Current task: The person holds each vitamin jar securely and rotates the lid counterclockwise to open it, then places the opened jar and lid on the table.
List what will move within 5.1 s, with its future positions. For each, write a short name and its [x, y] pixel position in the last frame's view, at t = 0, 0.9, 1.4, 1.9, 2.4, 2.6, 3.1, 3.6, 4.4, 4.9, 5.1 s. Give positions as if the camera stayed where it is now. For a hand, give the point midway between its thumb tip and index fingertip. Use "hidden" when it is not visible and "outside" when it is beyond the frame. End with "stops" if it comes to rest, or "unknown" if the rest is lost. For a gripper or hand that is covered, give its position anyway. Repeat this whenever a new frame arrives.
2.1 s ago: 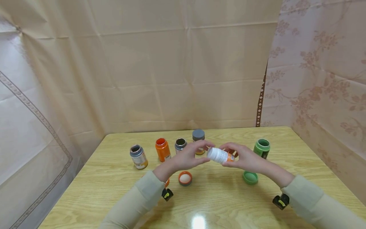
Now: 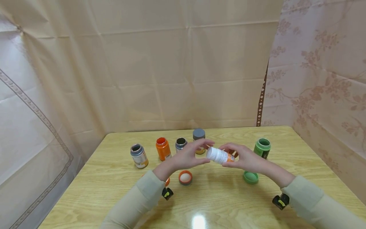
small white vitamin jar with orange label: [224, 157] [224, 159] [224, 158] [223, 157] [224, 157] [224, 157] [224, 157] [223, 157] [224, 154] [227, 146] [228, 143]
right hand: [221, 158] [220, 159] [220, 158] [220, 158] [220, 157] [220, 158] [220, 158] [221, 158] [223, 155] [228, 147] [228, 144]

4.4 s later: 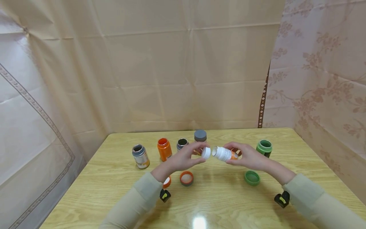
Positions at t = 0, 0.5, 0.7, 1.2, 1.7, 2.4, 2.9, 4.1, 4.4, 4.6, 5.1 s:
small white vitamin jar with orange label: [225, 155] [229, 146] [230, 143] [233, 140] [231, 144] [232, 146] [233, 146] [230, 142] stops
small white lid: [206, 153] [209, 154] [211, 155] [216, 157] [221, 159] [227, 165] stops
left hand: [208, 154] [211, 156] [213, 156] [219, 158] [223, 160] [228, 167] [229, 168] [217, 167] [210, 165] [205, 165] [192, 161]
right hand: [224, 156] [229, 148] [229, 145] [231, 142] [228, 145] [230, 146] [231, 146] [231, 141] [232, 140] [231, 138] [223, 138]

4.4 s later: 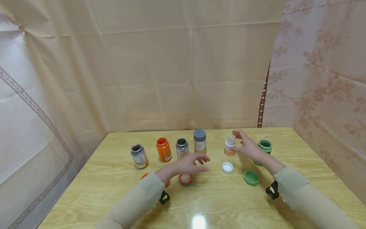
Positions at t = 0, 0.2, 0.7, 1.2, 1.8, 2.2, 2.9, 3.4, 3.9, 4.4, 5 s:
gray vitamin jar with white and yellow label: [200, 145] [200, 145] [200, 145] [200, 145] [200, 145] [200, 145] [201, 147] [206, 144] [212, 148] [217, 153] [218, 160]
gray lid with orange rim: [200, 134] [200, 134] [200, 134] [200, 134] [200, 134] [200, 134] [201, 135] [202, 132] [203, 137] [204, 144] [203, 155]
left hand: [209, 165] [204, 165] [191, 161] [182, 159] [175, 162] [172, 163] [172, 162] [180, 156] [187, 155] [196, 149] [206, 154]
right hand: [231, 139] [231, 138] [223, 137] [213, 138] [204, 140] [202, 142] [202, 142] [206, 141] [210, 146] [214, 152] [215, 161]

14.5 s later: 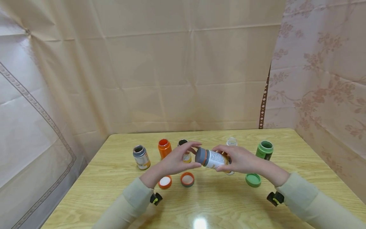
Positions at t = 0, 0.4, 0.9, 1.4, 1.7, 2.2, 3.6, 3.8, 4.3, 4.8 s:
gray vitamin jar with white and yellow label: [217, 161] [217, 161] [217, 162] [217, 161] [217, 162] [217, 160] [214, 157] [214, 156] [212, 154] [209, 153]
gray lid with orange rim: [201, 156] [201, 157] [201, 157] [201, 158] [201, 157] [201, 156] [191, 156] [190, 156] [191, 159] [191, 165]
left hand: [203, 155] [202, 157] [202, 156] [202, 157] [202, 157] [202, 157] [195, 157] [194, 157] [194, 160] [194, 165]
right hand: [214, 161] [214, 162] [214, 162] [214, 162] [213, 162] [214, 161] [215, 159] [215, 158] [211, 155] [208, 152]

